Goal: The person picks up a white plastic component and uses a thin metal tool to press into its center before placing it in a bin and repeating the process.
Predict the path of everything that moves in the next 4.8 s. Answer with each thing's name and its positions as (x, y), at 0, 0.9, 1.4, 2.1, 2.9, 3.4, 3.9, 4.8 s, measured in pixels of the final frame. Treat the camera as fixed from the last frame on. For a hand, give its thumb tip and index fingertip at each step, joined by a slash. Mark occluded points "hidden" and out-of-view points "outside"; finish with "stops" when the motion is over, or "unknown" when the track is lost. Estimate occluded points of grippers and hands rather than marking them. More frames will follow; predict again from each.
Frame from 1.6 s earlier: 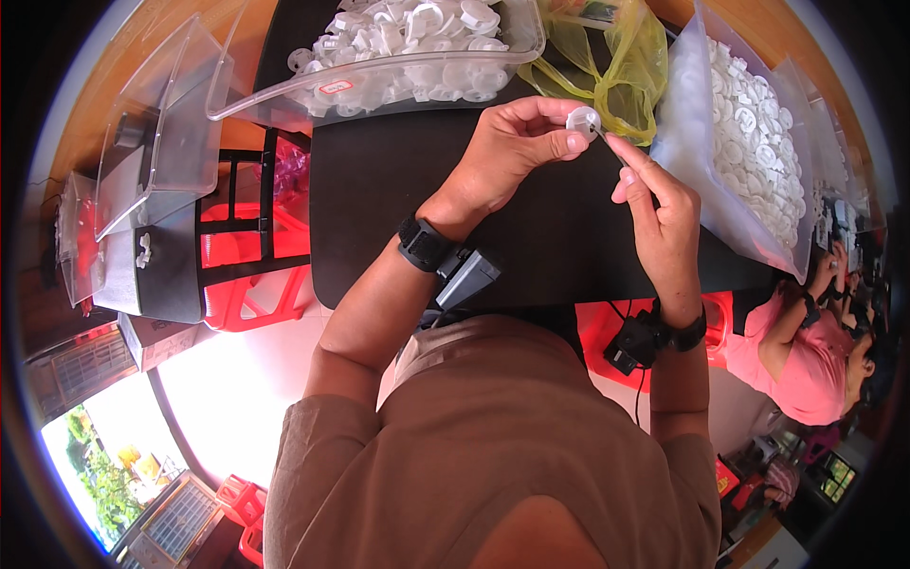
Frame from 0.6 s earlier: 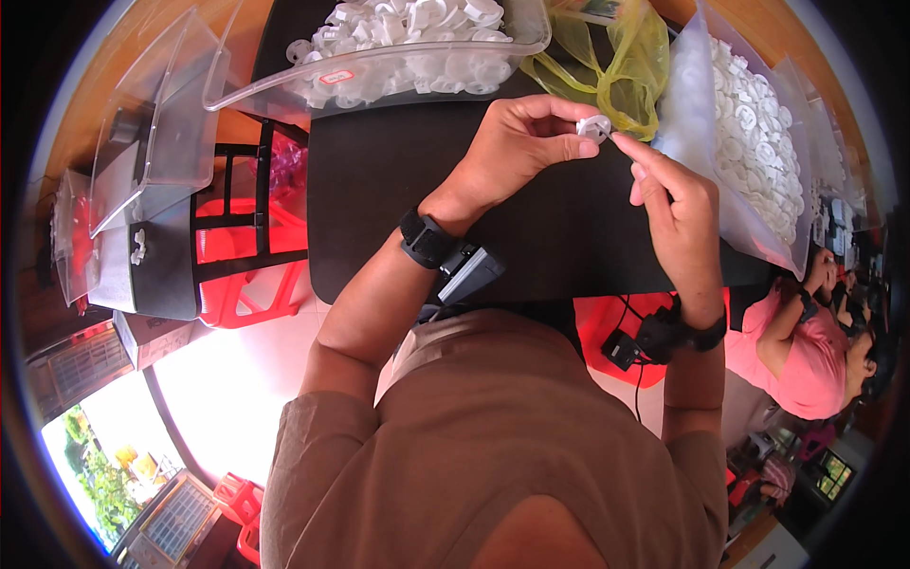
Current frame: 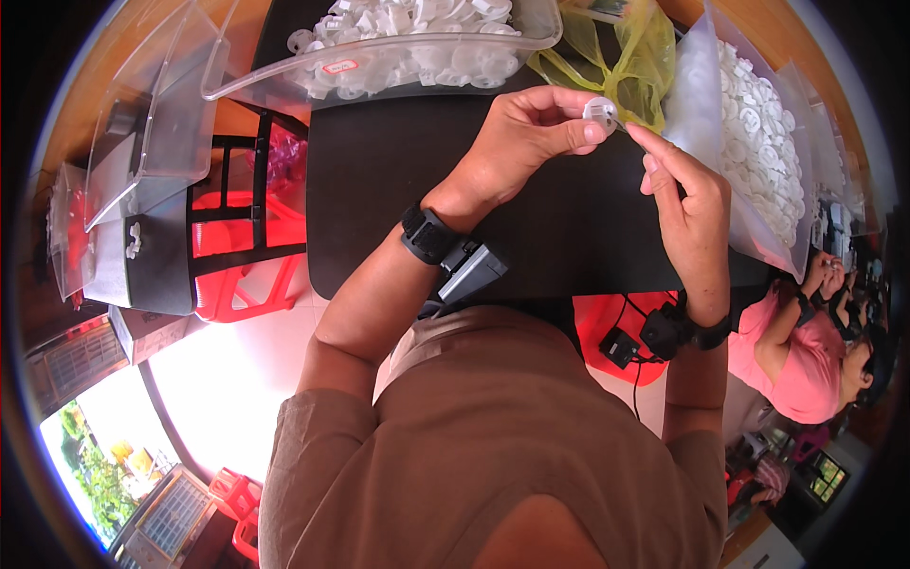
small round white plastic component: (600, 115) (601, 120) (600, 134) (602, 147) (598, 105) (599, 108) (602, 119) (603, 126)
thin metal tool: (623, 127) (620, 129) (617, 138) (615, 150) (627, 129) (614, 126) (636, 121) (622, 107)
left hand: (595, 128)/(599, 107) (599, 138)/(603, 111) (600, 152)/(606, 125) (600, 167)/(607, 141) (589, 123)/(598, 92) (590, 122)/(598, 94) (595, 135)/(603, 106) (588, 127)/(601, 110)
right hand: (658, 158)/(633, 125) (654, 161)/(634, 126) (657, 165)/(633, 140) (660, 166)/(638, 153) (647, 151)/(629, 118) (643, 161)/(622, 129) (681, 160)/(655, 124) (616, 130)/(617, 140)

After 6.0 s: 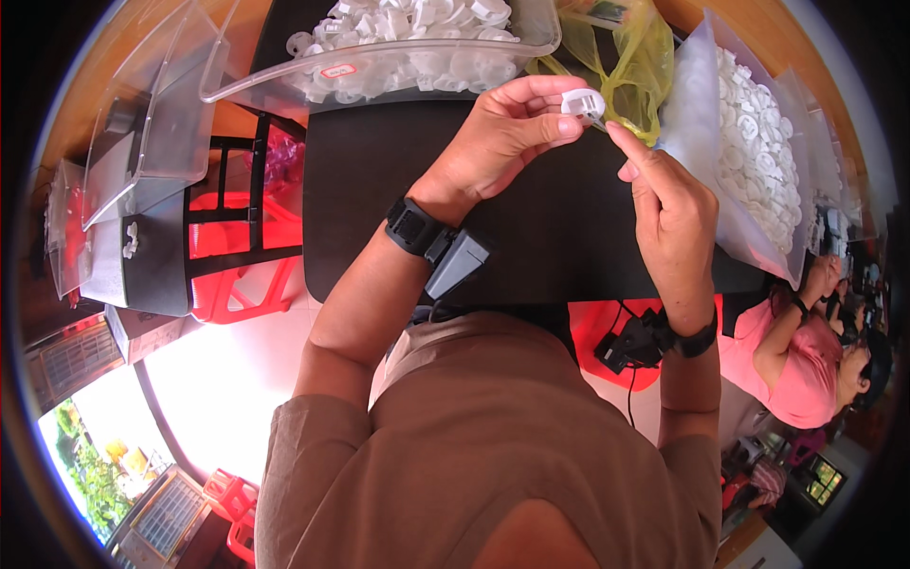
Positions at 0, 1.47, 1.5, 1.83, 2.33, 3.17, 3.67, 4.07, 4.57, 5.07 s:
small round white plastic component: (583, 105) (584, 128) (583, 127) (580, 107) (581, 109) (583, 109) (584, 111) (585, 117) (585, 120) (583, 108)
thin metal tool: (601, 127) (593, 137) (593, 138) (615, 120) (640, 141) (608, 125) (606, 126) (604, 127) (604, 129) (614, 125)
left hand: (568, 123)/(580, 85) (579, 149)/(585, 113) (579, 149)/(585, 113) (573, 132)/(577, 91) (573, 126)/(581, 88) (577, 131)/(582, 92) (579, 132)/(583, 94) (580, 138)/(586, 101) (579, 140)/(585, 104) (577, 128)/(583, 91)
right hand: (640, 168)/(616, 123) (644, 163)/(615, 135) (644, 161)/(615, 135) (654, 167)/(633, 142) (663, 165)/(645, 132) (653, 182)/(627, 128) (651, 179)/(627, 129) (655, 181)/(628, 132) (654, 172)/(624, 130) (666, 180)/(637, 128)

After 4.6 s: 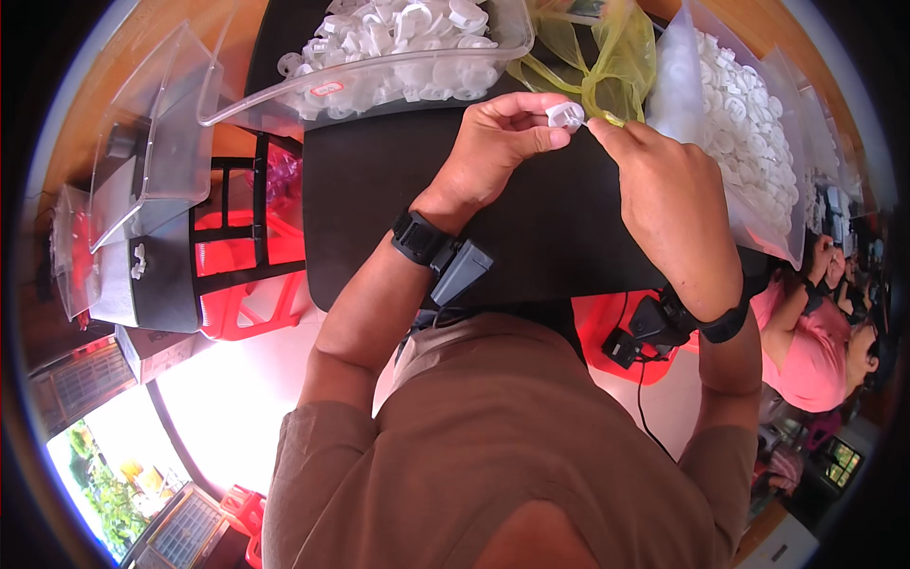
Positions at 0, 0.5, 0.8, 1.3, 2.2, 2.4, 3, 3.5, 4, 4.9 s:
left hand: (562, 137)/(565, 101) (558, 125)/(561, 89) (558, 126)/(562, 89) (560, 129)/(565, 92) (567, 138)/(569, 101) (563, 133)/(565, 96) (565, 135)/(567, 95) (565, 137)/(570, 101) (570, 152)/(575, 122) (569, 148)/(575, 115)

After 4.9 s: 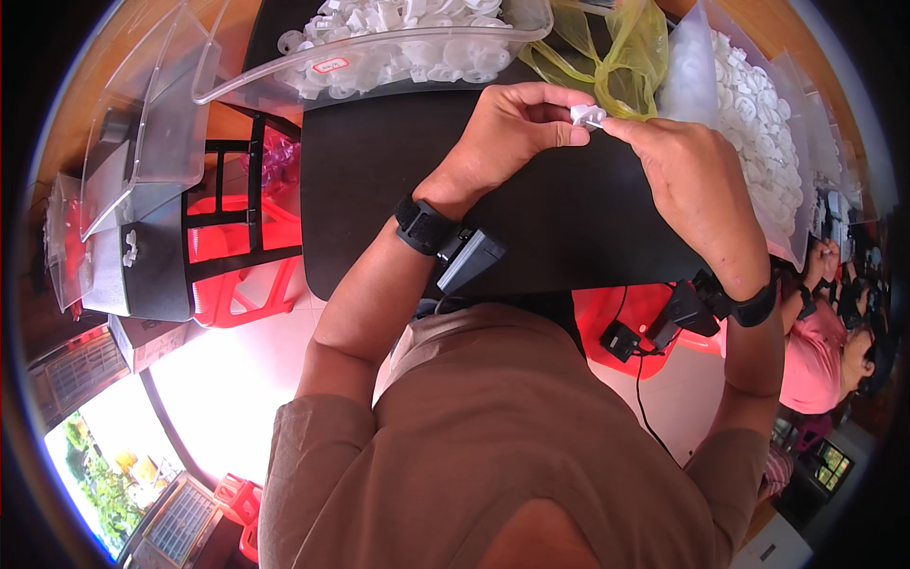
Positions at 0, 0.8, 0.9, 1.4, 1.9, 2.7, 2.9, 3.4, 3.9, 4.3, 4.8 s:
small round white plastic component: (587, 117) (582, 102) (581, 103) (590, 118) (639, 127) hidden hidden hidden hidden hidden hidden
thin metal tool: (596, 125) (596, 115) (594, 117) (603, 132) (698, 162) (754, 145) (764, 142) (783, 136) (635, 174) (636, 184) (624, 177)
small round white plastic component: hidden hidden hidden hidden hidden hidden hidden (773, 158) (627, 188) (608, 198) (592, 196)
left hand: (583, 137)/(589, 104) (577, 121)/(580, 90) (576, 125)/(580, 89) (581, 139)/(589, 106) (629, 155)/(641, 106) (545, 140)/(563, 114) (570, 196)/(591, 178) (582, 210)/(603, 164) (617, 200)/(625, 157) (601, 206)/(610, 172) (589, 215)/(597, 180)
right hand: (650, 148)/(615, 121) (650, 160)/(614, 113) (649, 160)/(611, 114) (651, 173)/(620, 131) (712, 195)/(706, 160) (785, 211)/(791, 197) (774, 201)/(777, 186) (777, 155)/(781, 132) (627, 211)/(617, 173) (616, 209)/(619, 187) (605, 201)/(605, 195)

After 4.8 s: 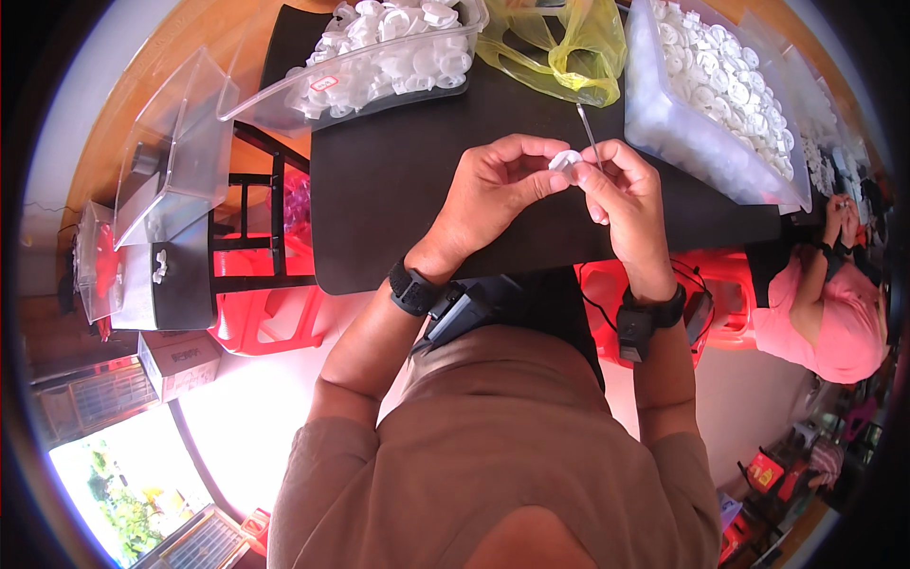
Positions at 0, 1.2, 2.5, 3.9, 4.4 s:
thin metal tool: (591, 141) (559, 189) (551, 187) (553, 197) (557, 188)
small round white plastic component: (564, 164) (531, 179) hidden (541, 195) (538, 187)
left hand: (563, 180)/(567, 149) (525, 195)/(531, 165) unknown
right hand: (578, 166)/(579, 163) (586, 213)/(564, 184) (585, 211)/(561, 185) (593, 214)/(566, 193) (604, 209)/(574, 187)

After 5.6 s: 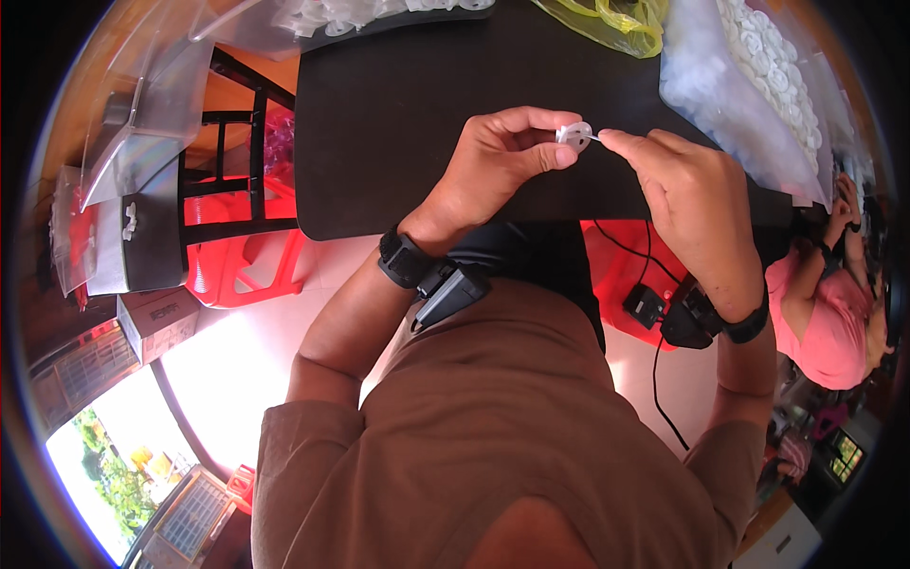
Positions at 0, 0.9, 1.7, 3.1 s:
thin metal tool: (594, 138) (593, 138) (590, 141) (628, 121)
right hand: (649, 167)/(619, 139) (648, 166)/(619, 138) (642, 169)/(612, 142) (634, 145)/(616, 108)

